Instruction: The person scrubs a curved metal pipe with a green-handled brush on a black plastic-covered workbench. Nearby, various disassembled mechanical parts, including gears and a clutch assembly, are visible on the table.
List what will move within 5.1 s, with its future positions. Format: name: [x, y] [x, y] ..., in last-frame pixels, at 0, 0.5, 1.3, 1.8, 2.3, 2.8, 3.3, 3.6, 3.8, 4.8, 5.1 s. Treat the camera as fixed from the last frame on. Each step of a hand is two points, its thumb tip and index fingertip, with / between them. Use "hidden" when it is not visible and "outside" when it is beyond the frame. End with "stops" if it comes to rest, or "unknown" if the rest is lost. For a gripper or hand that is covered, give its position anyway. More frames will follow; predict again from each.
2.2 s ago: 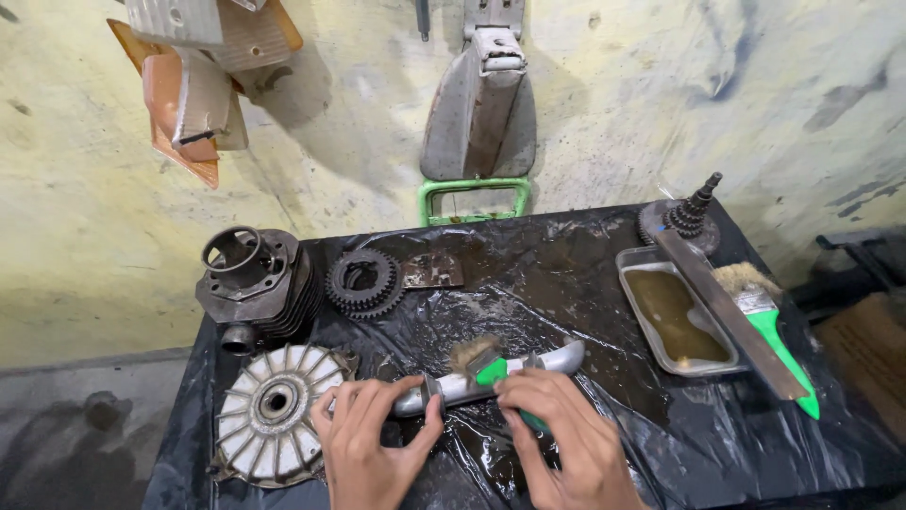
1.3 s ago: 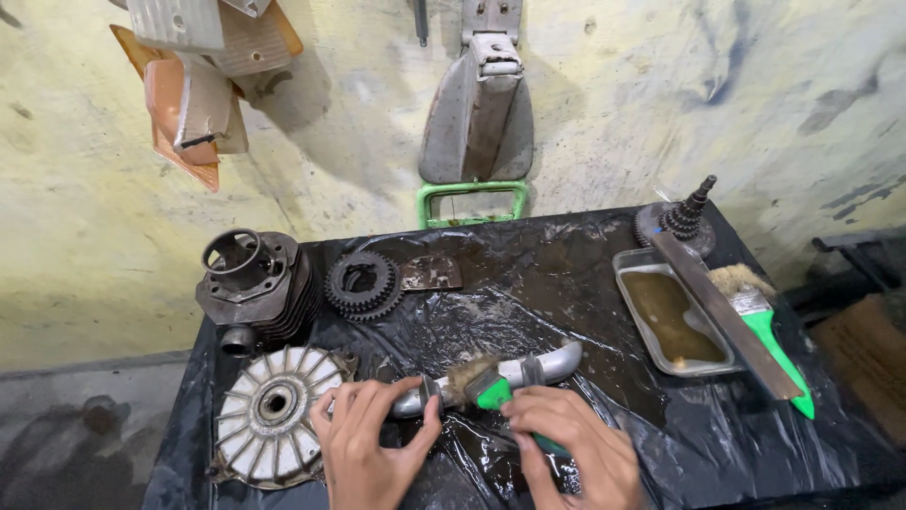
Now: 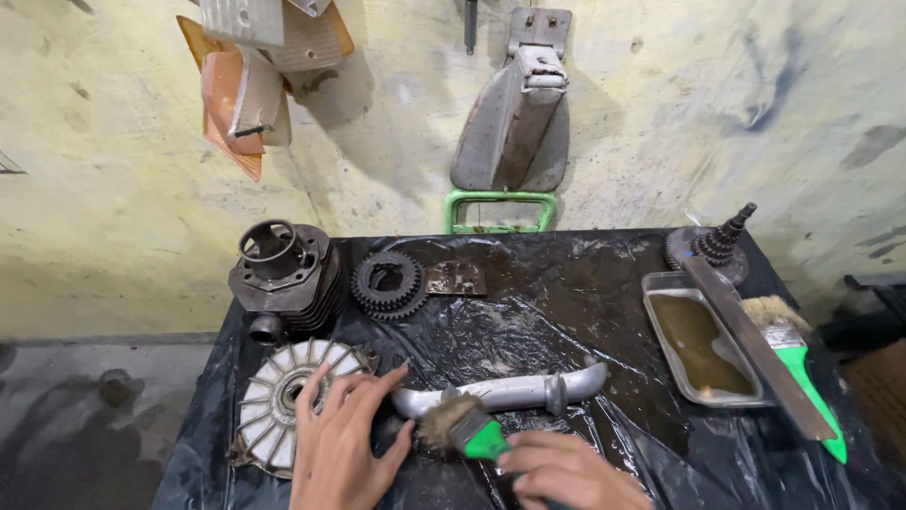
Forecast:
green-handled brush with dirty bristles: [500, 450] [460, 449] [436, 431] [438, 420] [667, 391] [663, 402] [671, 380] [512, 433] [461, 428] [446, 397] [440, 418]
left hand: [408, 420]/[403, 366] [407, 439]/[367, 357] [404, 424]/[364, 359] [407, 423]/[363, 358] [408, 419]/[368, 357] [410, 418]/[372, 357] [411, 419]/[373, 358] [411, 419]/[370, 358] stops
right hand: [513, 494]/[516, 479] [468, 497]/[474, 487] [442, 472]/[446, 467] [449, 458]/[448, 449] [721, 406]/[738, 408] [714, 417]/[718, 416] [715, 405]/[724, 408] [550, 498]/[542, 487] [495, 498]/[465, 487] [484, 446]/[457, 449] [477, 456]/[457, 460]

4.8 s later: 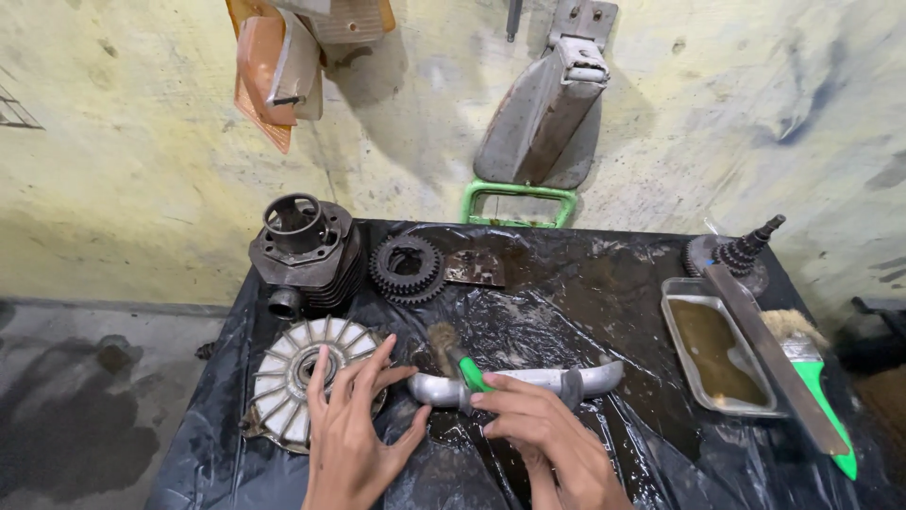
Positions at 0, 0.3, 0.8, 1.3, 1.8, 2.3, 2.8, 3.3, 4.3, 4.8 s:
green-handled brush with dirty bristles: [477, 382] [471, 403] [476, 382] [483, 401] [477, 393] [474, 394] [466, 386] [538, 419] [505, 401] [655, 395]
left hand: [425, 403]/[390, 339] [425, 405]/[389, 338] [425, 404]/[388, 341] [424, 403]/[391, 338] [425, 403]/[389, 340] [423, 402]/[389, 339] [425, 401]/[388, 337] [426, 400]/[414, 353] [437, 386]/[437, 355] [441, 381]/[440, 350]
right hand: [515, 434]/[485, 435] [509, 443]/[486, 446] [508, 435]/[482, 433] [518, 461]/[486, 448] [509, 449]/[479, 437] [513, 458]/[484, 452] [492, 430]/[467, 434] outside/[596, 509] [552, 434]/[522, 434] [713, 457]/[708, 450]

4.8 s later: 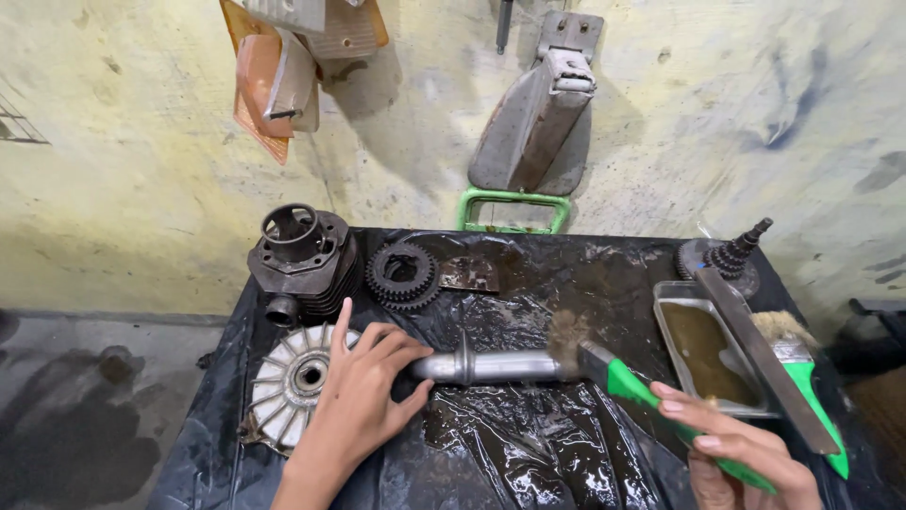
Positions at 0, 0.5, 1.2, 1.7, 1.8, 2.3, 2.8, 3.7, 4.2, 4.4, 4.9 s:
curved silver metal pipe: [512, 367] [506, 349] [505, 345] [502, 346] [503, 347] [495, 347] [515, 337] [514, 353] [510, 350] [505, 355] [501, 356]
green-handled brush with dirty bristles: [640, 392] [697, 395] [531, 387] [513, 350] [523, 347] [569, 336] [702, 332] [660, 392] [527, 295] [480, 297] [456, 313]
left hand: [433, 383]/[431, 352] [434, 391]/[431, 348] [427, 384]/[420, 349] [420, 388]/[417, 348] [419, 387]/[417, 345] [413, 374]/[409, 346] [532, 370]/[507, 326] [444, 318]/[432, 311] [416, 349]/[414, 341] [410, 353]/[410, 342] [400, 350]/[401, 338]
right hand: [696, 452]/[690, 446] [771, 421]/[801, 413] [570, 403]/[566, 396] [554, 363]/[560, 345] [567, 356]/[575, 337] [620, 334]/[627, 311] [785, 325]/[802, 307] [725, 387]/[729, 359] [560, 270]/[555, 242] [505, 263]/[502, 241] [484, 285]/[484, 266]

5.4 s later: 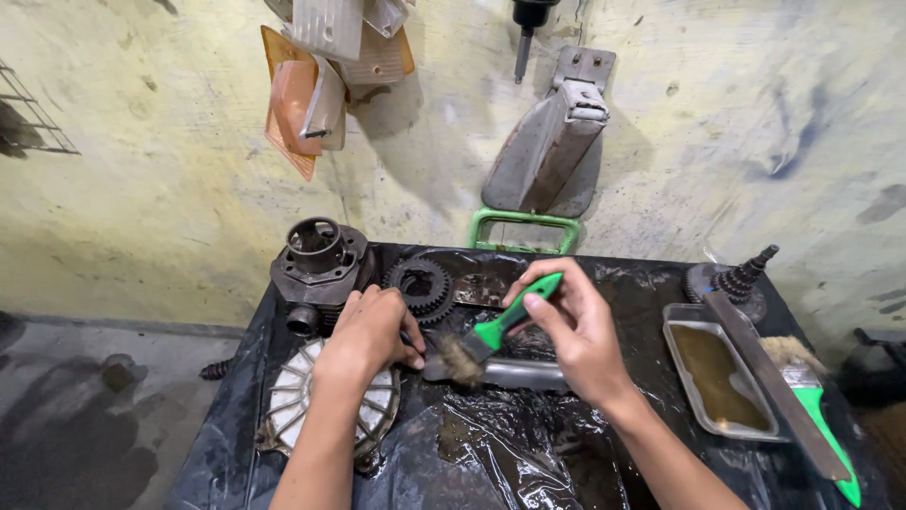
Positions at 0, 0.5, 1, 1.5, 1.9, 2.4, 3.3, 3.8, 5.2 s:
green-handled brush with dirty bristles: [500, 326] [541, 320] [583, 325] [586, 326] [586, 325] [600, 320] [596, 324] [581, 325] [606, 336]
left hand: [416, 366]/[416, 356] [419, 365]/[420, 352] [449, 370]/[449, 343] [426, 372]/[433, 325] [421, 356]/[428, 323] [469, 330]/[476, 318] [467, 373]/[454, 355] stops
right hand: [530, 296]/[523, 280] [573, 276]/[565, 257] [611, 281]/[607, 258] [615, 282]/[610, 260] [615, 283]/[612, 260] [631, 280]/[633, 262] [627, 287]/[636, 269] [611, 293]/[621, 282] [628, 300]/[642, 302]

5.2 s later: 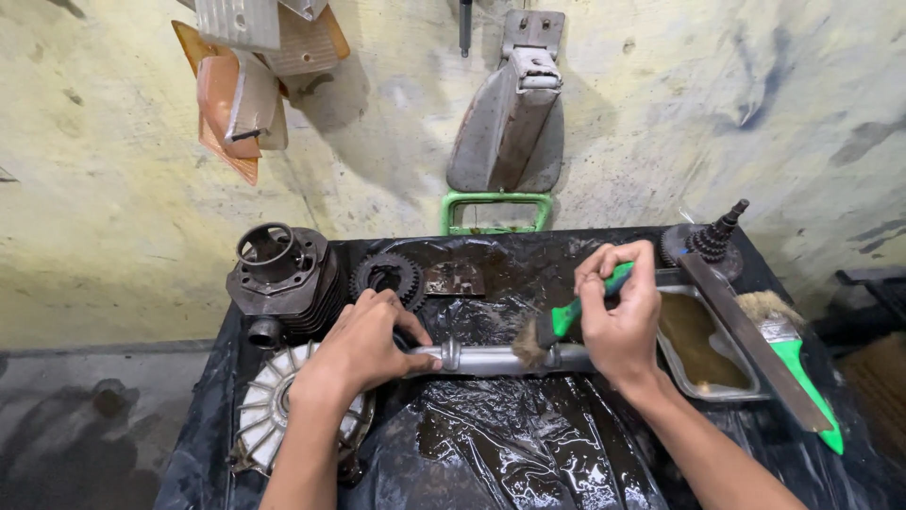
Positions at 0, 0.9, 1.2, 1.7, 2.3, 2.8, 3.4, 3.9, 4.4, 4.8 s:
green-handled brush with dirty bristles: [572, 313] [571, 311] [526, 317] [518, 316] [517, 317] [524, 315] [544, 315] [521, 315] [532, 318] [525, 318]
right hand: [591, 274]/[604, 275] [594, 270]/[606, 273] [551, 286]/[562, 289] [540, 289]/[551, 287] [542, 289]/[553, 289] [546, 287]/[558, 286] [557, 284]/[571, 286] [544, 289]/[559, 286] [556, 295]/[571, 292] [551, 292]/[565, 289]

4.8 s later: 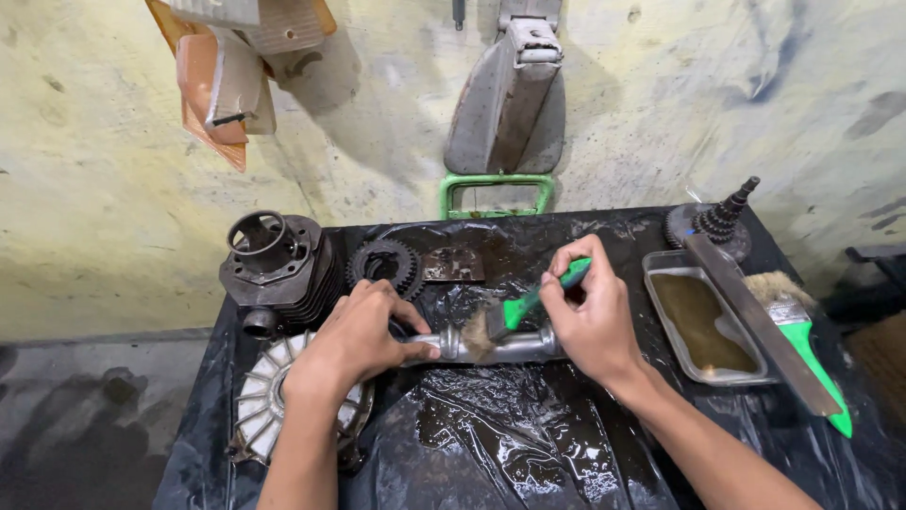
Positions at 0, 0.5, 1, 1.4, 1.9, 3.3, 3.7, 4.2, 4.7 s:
green-handled brush with dirty bristles: [524, 305] [533, 307] [516, 307] [520, 304] [529, 302] [538, 289] [534, 297] [533, 304] [531, 294]
right hand: [550, 277]/[565, 273] [556, 281]/[570, 279] [537, 286]/[553, 280] [542, 283]/[553, 274] [551, 278]/[562, 272] [550, 274]/[562, 273] [543, 285]/[545, 270] [541, 295]/[549, 280] [552, 296]/[566, 292]

